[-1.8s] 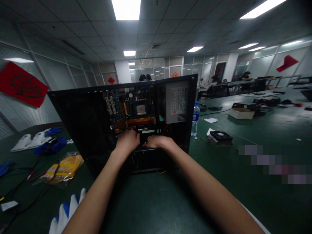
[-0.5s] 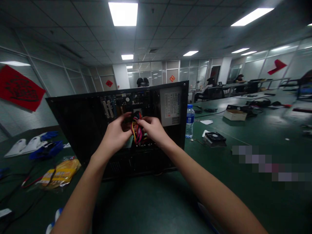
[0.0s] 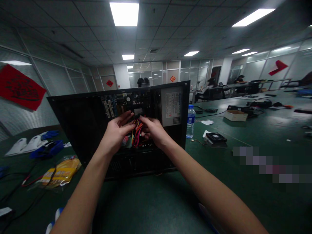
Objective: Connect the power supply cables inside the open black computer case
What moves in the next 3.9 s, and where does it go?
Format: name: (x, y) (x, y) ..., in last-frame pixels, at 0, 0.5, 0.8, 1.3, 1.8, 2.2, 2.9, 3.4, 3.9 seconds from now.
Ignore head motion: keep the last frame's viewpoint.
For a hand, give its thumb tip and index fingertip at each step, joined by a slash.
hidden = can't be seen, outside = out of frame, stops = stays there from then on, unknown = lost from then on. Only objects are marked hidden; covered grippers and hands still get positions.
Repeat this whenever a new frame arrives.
multicolored power cable bundle with black connector: (137, 133) (138, 132) (137, 135) (139, 140) stops
left hand: (136, 125)/(132, 112) (136, 125)/(137, 123) (135, 130)/(137, 134) (135, 138)/(135, 142) stops
right hand: (139, 117)/(138, 123) (141, 118)/(139, 123) (139, 123)/(141, 129) (141, 132)/(142, 136) (141, 132)/(143, 136) (141, 133)/(142, 137) (142, 133)/(143, 137) (142, 133)/(143, 137) (140, 135)/(141, 140)

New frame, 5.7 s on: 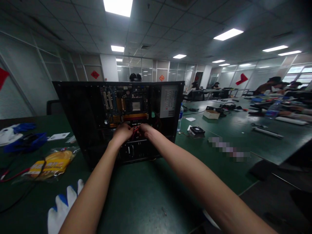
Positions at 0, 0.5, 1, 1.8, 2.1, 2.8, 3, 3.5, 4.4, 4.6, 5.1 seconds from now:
multicolored power cable bundle with black connector: (135, 132) (136, 131) (137, 129) (135, 132) (135, 133) (133, 132) (134, 129) (134, 129) (136, 127) stops
left hand: (134, 128)/(133, 133) (133, 128)/(133, 133) (133, 126)/(129, 131) (132, 130)/(131, 134) (132, 129)/(129, 132) (141, 134)/(138, 134) (137, 137)/(136, 126) (135, 125)/(135, 114) (135, 119)/(138, 115) (137, 117)/(138, 115) (140, 117)/(140, 116)
right hand: (138, 128)/(136, 127) (136, 127)/(135, 127) (141, 120)/(143, 129) (134, 130)/(137, 136) (135, 128)/(137, 134) (137, 125)/(139, 131) (138, 116)/(139, 123) (135, 118)/(134, 129) (136, 116)/(136, 120) (135, 117)/(135, 121) (137, 114)/(138, 121)

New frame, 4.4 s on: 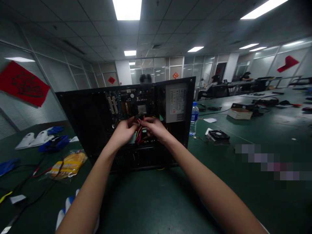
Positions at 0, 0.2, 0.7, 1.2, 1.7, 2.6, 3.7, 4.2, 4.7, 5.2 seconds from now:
left hand: (139, 124)/(142, 119) (140, 122)/(142, 119) (142, 123)/(144, 120) (139, 125)/(140, 123) (137, 128)/(138, 132) (139, 133)/(138, 137) (140, 132)/(140, 137) (140, 132)/(140, 137) (141, 133)/(141, 138) (141, 131)/(137, 137)
right hand: (140, 121)/(140, 125) (138, 122)/(138, 126) (141, 118)/(141, 126) (144, 118)/(144, 125) (146, 122)/(147, 128) (146, 130)/(147, 135) (143, 131)/(143, 133) (145, 130)/(143, 134) (144, 129)/(143, 134) (140, 124)/(143, 133)

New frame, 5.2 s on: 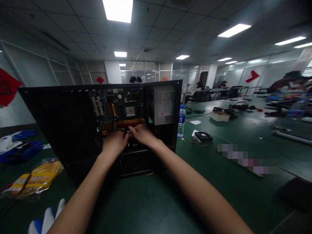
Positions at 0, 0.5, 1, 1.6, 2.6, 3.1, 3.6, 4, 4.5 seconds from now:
multicolored power cable bundle with black connector: (130, 138) (130, 141) (130, 140) (129, 141) (127, 139) (125, 168) (121, 162) stops
left hand: (129, 134)/(125, 140) (127, 140)/(126, 141) (128, 139)/(126, 139) (129, 141)/(123, 139) (131, 151)/(130, 145) (137, 165)/(136, 164) (134, 184)/(138, 179) (132, 184)/(135, 181) (126, 181)/(137, 175)
right hand: (129, 127)/(132, 136) (126, 133)/(129, 141) (126, 130)/(128, 139) (128, 128)/(130, 136) (129, 117)/(132, 129) (130, 134)/(134, 142) (133, 180)/(132, 171) (133, 195)/(128, 172) (139, 176)/(132, 165)

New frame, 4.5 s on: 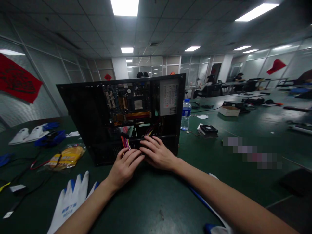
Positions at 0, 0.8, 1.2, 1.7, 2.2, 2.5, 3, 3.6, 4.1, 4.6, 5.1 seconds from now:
multicolored power cable bundle with black connector: (129, 146) (137, 152) (136, 152) (135, 152) (133, 152) (133, 152) (140, 162) (142, 156) (152, 140) (154, 147) (148, 151)
left hand: (134, 161)/(143, 157) (139, 161)/(139, 154) (137, 156)/(138, 155) (134, 156)/(136, 158) (134, 156)/(135, 158) (132, 158)/(135, 157) (132, 168)/(142, 160) (135, 167)/(144, 162) (130, 162)/(137, 158) (143, 169)/(143, 163) (131, 158)/(134, 158)
right hand: (145, 159)/(140, 149) (146, 162)/(141, 155) (145, 166)/(138, 156) (143, 170)/(137, 155) (141, 173)/(135, 156) (139, 170)/(135, 154) (141, 174)/(134, 158) (145, 165)/(138, 159) (154, 141)/(149, 142) (162, 142)/(157, 153) (157, 146)/(152, 152)

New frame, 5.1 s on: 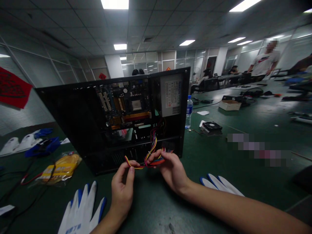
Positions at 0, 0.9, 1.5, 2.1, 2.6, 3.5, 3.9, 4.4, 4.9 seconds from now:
multicolored power cable bundle with black connector: (152, 158) (151, 156) (138, 133) (140, 135) (139, 135) (139, 136) (139, 136) stops
left hand: (133, 167)/(136, 167) (127, 158)/(129, 158) (130, 124)/(130, 130) (136, 130)/(136, 134) (135, 130)/(135, 135) (135, 130)/(135, 135) (136, 130)/(135, 135) (135, 128)/(135, 132) (136, 129)/(137, 134)
right hand: (162, 152)/(156, 160) (159, 151)/(151, 159) (138, 119)/(137, 122) (143, 127)/(145, 130) (141, 129)/(143, 132) (140, 130)/(143, 134) (140, 130)/(143, 134) (138, 130)/(142, 134) (140, 129)/(139, 131)

